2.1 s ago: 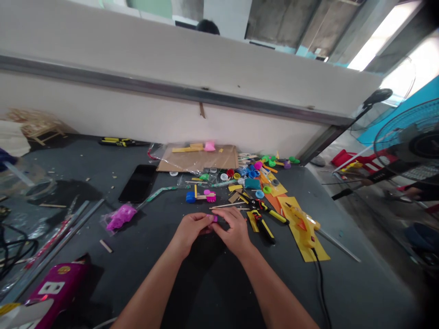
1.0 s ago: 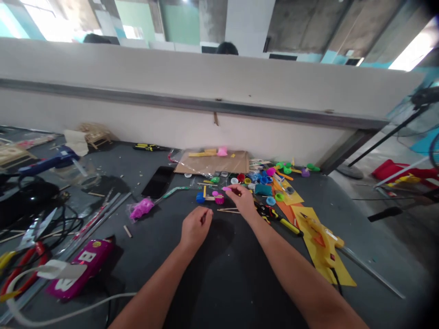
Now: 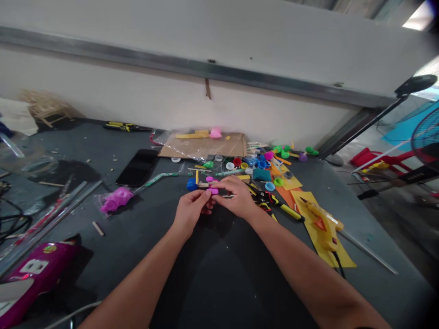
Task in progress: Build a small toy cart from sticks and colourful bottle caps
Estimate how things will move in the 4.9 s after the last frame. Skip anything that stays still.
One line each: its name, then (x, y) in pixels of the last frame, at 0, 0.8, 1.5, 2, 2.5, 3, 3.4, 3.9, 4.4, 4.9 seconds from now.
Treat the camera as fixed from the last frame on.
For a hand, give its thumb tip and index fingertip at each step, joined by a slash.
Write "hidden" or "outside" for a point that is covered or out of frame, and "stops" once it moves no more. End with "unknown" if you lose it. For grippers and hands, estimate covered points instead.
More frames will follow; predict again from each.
small pink bottle cap: (213, 191) (222, 182) (216, 181) stops
left hand: (212, 192)/(214, 196) (208, 193)/(210, 187) (209, 197)/(208, 181) stops
right hand: (214, 196)/(211, 188) (222, 183)/(222, 181) (216, 183)/(215, 180) (215, 183)/(214, 181) (216, 185)/(214, 177) (214, 185)/(213, 178) (213, 184)/(214, 180) (213, 185)/(212, 178) (212, 184)/(213, 181) (218, 186)/(215, 178)

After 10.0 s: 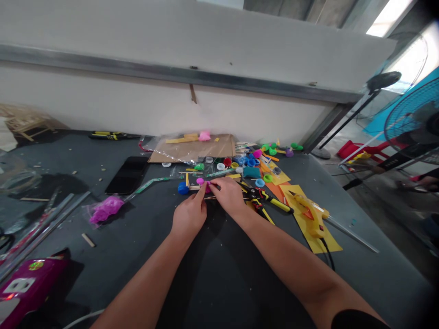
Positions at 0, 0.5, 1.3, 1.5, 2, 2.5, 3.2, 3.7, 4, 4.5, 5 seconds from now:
left hand: (202, 202)/(205, 181) (202, 202)/(206, 181) (203, 201)/(205, 182) (202, 201)/(205, 182) (201, 202)/(204, 183) (201, 202)/(204, 183) (196, 200)/(196, 185) stops

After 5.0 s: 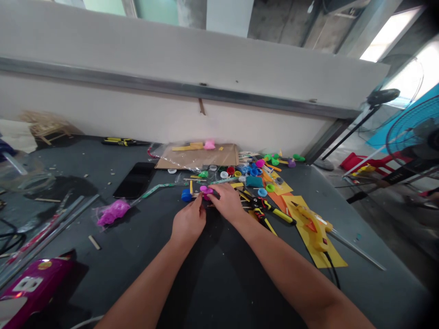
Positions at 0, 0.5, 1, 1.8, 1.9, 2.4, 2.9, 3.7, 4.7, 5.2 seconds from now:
right hand: (208, 194)/(207, 187) (206, 193)/(206, 187) (206, 193)/(206, 186) (209, 192)/(208, 188) (209, 191)/(209, 186) (210, 187)/(209, 189) (210, 188)/(209, 191) (210, 197)/(207, 190) (211, 202)/(203, 191) (211, 204)/(202, 194)

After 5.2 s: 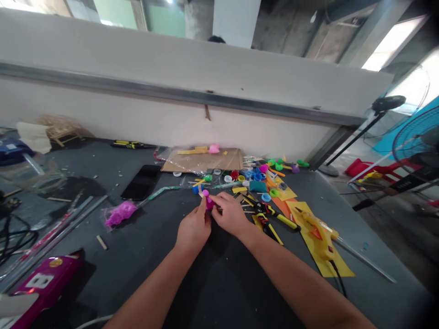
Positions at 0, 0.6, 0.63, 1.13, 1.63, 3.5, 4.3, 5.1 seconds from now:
pair of thin wooden sticks: (222, 208) (222, 208) (222, 208) (222, 208) (222, 208) (222, 208) (223, 214) (228, 223)
right hand: (215, 207)/(207, 197) (216, 206)/(207, 197) (216, 206)/(207, 197) (212, 206)/(208, 197) (210, 201)/(211, 198) (240, 207)/(237, 204) (230, 222)/(227, 221) (218, 232)/(217, 232)

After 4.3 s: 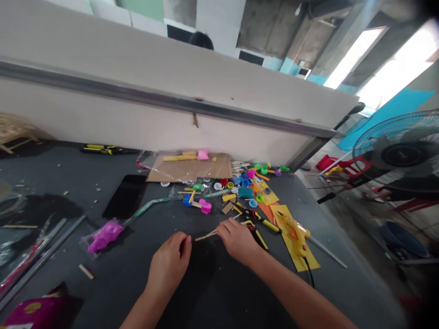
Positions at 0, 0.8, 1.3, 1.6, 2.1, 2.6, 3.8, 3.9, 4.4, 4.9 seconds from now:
pair of thin wooden sticks: (217, 231) (222, 239) (219, 236) (219, 233) (221, 236) (237, 208) hidden hidden hidden hidden
left hand: (190, 240)/(189, 247) (199, 246)/(202, 245) (206, 252)/(202, 263) (192, 236)/(196, 250) (203, 245)/(201, 258) (191, 238)/(192, 252) (206, 251)/(201, 262) stops
right hand: (222, 235)/(219, 234) (211, 247)/(210, 246) (218, 240)/(213, 237) (227, 231)/(220, 231) (229, 233)/(218, 233) (245, 213)/(240, 210) (206, 188)/(194, 184) (201, 187)/(191, 183) (198, 190)/(195, 186) (205, 190)/(202, 187)

